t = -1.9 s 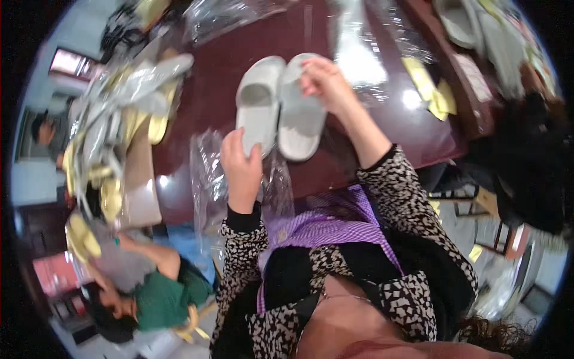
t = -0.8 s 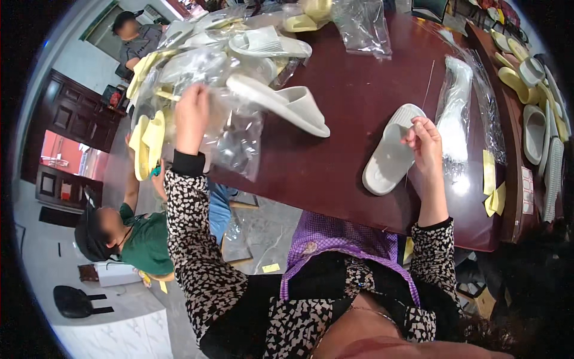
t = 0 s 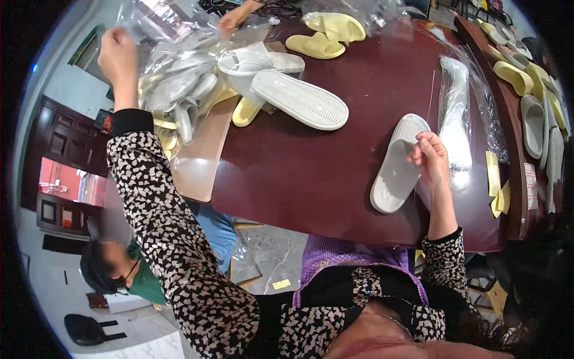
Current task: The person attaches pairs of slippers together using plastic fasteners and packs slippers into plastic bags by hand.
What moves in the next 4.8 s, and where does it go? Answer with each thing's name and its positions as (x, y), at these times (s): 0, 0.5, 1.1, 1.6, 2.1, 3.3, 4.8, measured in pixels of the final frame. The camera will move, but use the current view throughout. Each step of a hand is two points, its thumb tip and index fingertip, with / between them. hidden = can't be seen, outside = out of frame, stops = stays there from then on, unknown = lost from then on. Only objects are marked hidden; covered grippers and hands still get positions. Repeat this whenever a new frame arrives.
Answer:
grey slipper: (300, 101) (300, 101) (280, 118) (337, 125) (347, 141) (357, 148) (357, 148)
grey slipper: (399, 163) (399, 163) (399, 163) (397, 155) (379, 156) (397, 176) (397, 176)
clear plastic bag: (166, 40) (186, 60) (199, 63) (199, 63) (199, 63) hidden hidden
thin plastic fastener: (428, 130) (425, 129) (426, 130) (434, 121) (410, 119) (405, 150) (405, 146)
left hand: (123, 29)/(117, 31) (176, 50)/(173, 37) (250, 98)/(252, 84) (334, 160)/(327, 144) (332, 146)/(329, 137) (388, 195)/(388, 191) (372, 162)/(370, 161)
right hand: (423, 139)/(418, 138) (424, 135)/(419, 136) (420, 136)/(415, 136) (436, 121)/(431, 120) (408, 122)/(405, 121) (406, 151)/(400, 153) (413, 156)/(407, 159)

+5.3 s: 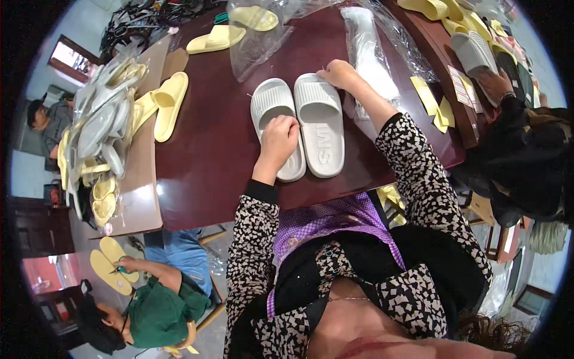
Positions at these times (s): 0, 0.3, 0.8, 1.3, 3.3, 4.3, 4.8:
grey slipper: (274, 114) (274, 114) (274, 114) (274, 114) (290, 170) (312, 154) (316, 159)
grey slipper: (320, 125) (320, 125) (320, 125) (320, 125) (331, 167) (366, 148) (367, 145)
thin plastic fastener: (318, 72) (306, 63) (257, 91) (273, 68) (286, 106) hidden hidden
right hand: (321, 73)/(331, 78) (307, 67)/(310, 66) (261, 94)/(264, 96) (273, 73)/(275, 75) (295, 110)/(297, 113) (320, 86)/(314, 86) (309, 93)/(307, 93)

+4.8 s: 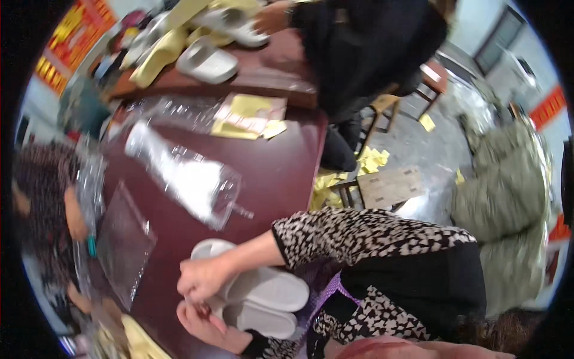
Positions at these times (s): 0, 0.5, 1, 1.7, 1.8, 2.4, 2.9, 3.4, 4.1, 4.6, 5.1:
grey slipper: (253, 319) (251, 326) (260, 329) (261, 326) (261, 327) (257, 324) (240, 300) (229, 57) hidden hidden hidden
grey slipper: (260, 284) (260, 308) (267, 314) (260, 316) (260, 316) (253, 299) (230, 260) (233, 18) hidden hidden hidden
thin plastic fastener: hidden hidden (210, 312) (203, 311) (203, 311) (196, 307) (175, 290) hidden hidden hidden hidden
yellow slipper: outside outside outside outside outside outside outside outside (197, 341) (204, 330) (224, 334)
yellow slipper: (210, 358) (210, 358) (210, 358) (210, 358) (210, 358) (210, 358) (210, 358) (210, 358) (206, 313) (219, 300) (227, 297)
left hand: (197, 307)/(190, 302) (204, 317)/(205, 318) (211, 316)/(209, 315) (200, 321)/(198, 318) (200, 321)/(198, 318) (195, 318)/(192, 312) outside outside (203, 327)/(203, 331) (217, 320)/(206, 318) (255, 286)/(248, 283)
right hand: (194, 299)/(194, 298) (212, 310)/(211, 309) (214, 309)/(215, 309) (255, 322)/(252, 314) (260, 323)/(257, 314) (242, 316)/(249, 302) (232, 285)/(239, 273) (224, 22)/(228, 12) (214, 210)/(211, 202) (223, 237)/(219, 230) (278, 281)/(274, 276)

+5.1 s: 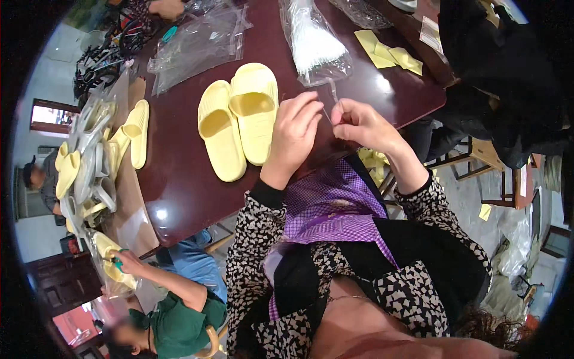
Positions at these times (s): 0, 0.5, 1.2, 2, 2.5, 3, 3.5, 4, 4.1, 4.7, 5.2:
thin plastic fastener: (328, 117) (268, 152) (174, 218) (260, 209) (297, 241) (310, 179) (281, 154) (258, 95) (257, 98) (246, 61) (200, 94)
left hand: (314, 117)/(314, 107) (317, 142)/(319, 140) (190, 216)/(187, 213) (248, 209)/(247, 201) (273, 255)/(272, 249) (272, 202)/(268, 200) (244, 160)/(242, 157) (230, 125)/(228, 123) (228, 126)/(226, 124) (228, 127)/(228, 125) (229, 131)/(227, 130)
right hand: (337, 130)/(339, 123) (349, 121)/(345, 115) (331, 63)/(321, 54) (289, 199)/(287, 199) (330, 190)/(322, 193) (314, 140)/(313, 142) (289, 129)/(291, 135) (266, 96)/(269, 95) (265, 96)/(268, 93) (259, 66)/(266, 64) (210, 93)/(214, 91)

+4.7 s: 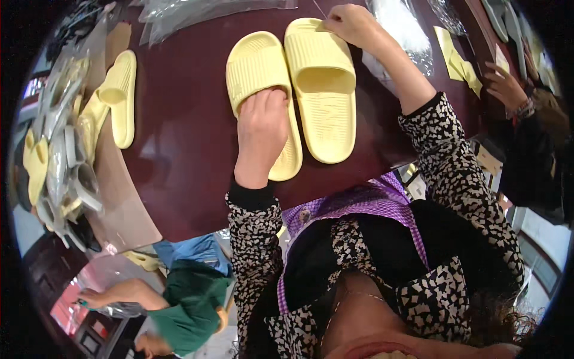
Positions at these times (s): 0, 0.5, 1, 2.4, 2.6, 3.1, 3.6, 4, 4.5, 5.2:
yellow slipper: (261, 90) (261, 90) (261, 90) (267, 151) stops
yellow slipper: (323, 90) (323, 90) (323, 90) (324, 132) stops
thin plastic fastener: (321, 13) (236, 44) (226, 54) (217, 84) (215, 91) (214, 95) stops
left hand: (283, 102)/(283, 100) (282, 109)/(280, 107) (283, 100)/(281, 96) (212, 98)/(215, 95) (208, 101)/(210, 98) (206, 101)/(206, 97) (203, 101)/(202, 98) (207, 100)/(203, 100) (208, 101)/(204, 104) (208, 102)/(205, 104)
right hand: (329, 23)/(336, 22) (253, 44)/(256, 42) (238, 56)/(241, 57) (235, 84)/(232, 86) (234, 89)/(231, 90) (232, 93)/(228, 93) (230, 93)/(225, 92) (229, 93)/(227, 91) stops

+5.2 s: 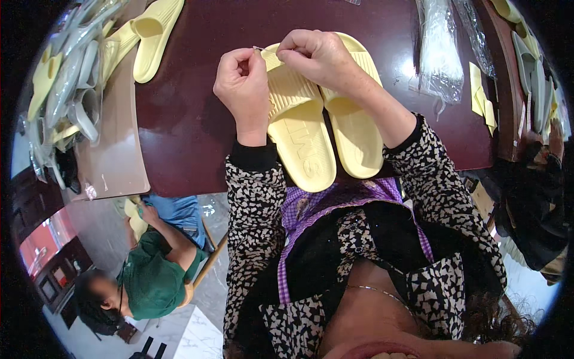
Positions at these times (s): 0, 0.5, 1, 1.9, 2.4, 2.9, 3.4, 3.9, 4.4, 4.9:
yellow slipper: (299, 121) (299, 121) (299, 121) (298, 127) (289, 149) (302, 177) (298, 163) (293, 137) (418, 79) hidden
yellow slipper: (354, 116) (354, 116) (354, 116) (351, 120) (344, 135) (353, 167) (343, 149) (341, 107) (457, 44) hidden
thin plastic fastener: (265, 49) (265, 49) (269, 49) (271, 59) (273, 76) (275, 97) (267, 88) (272, 61) (362, 9) hidden
left hand: (257, 53)/(254, 54) (256, 54)/(255, 55) (262, 52)/(261, 51) (263, 62)/(264, 60) (267, 81)/(271, 74) (262, 97)/(265, 96) (246, 86)/(251, 84) (245, 65)/(249, 64) (238, 35)/(243, 34) (238, 34)/(242, 34)
right hand: (282, 54)/(283, 53) (283, 54)/(283, 53) (283, 52)/(283, 52) (283, 61)/(284, 61) (278, 74)/(277, 72) (302, 80)/(297, 76) (362, 142)/(361, 135) (312, 115)/(328, 111) (433, 49)/(435, 40) (497, 47)/(496, 41)

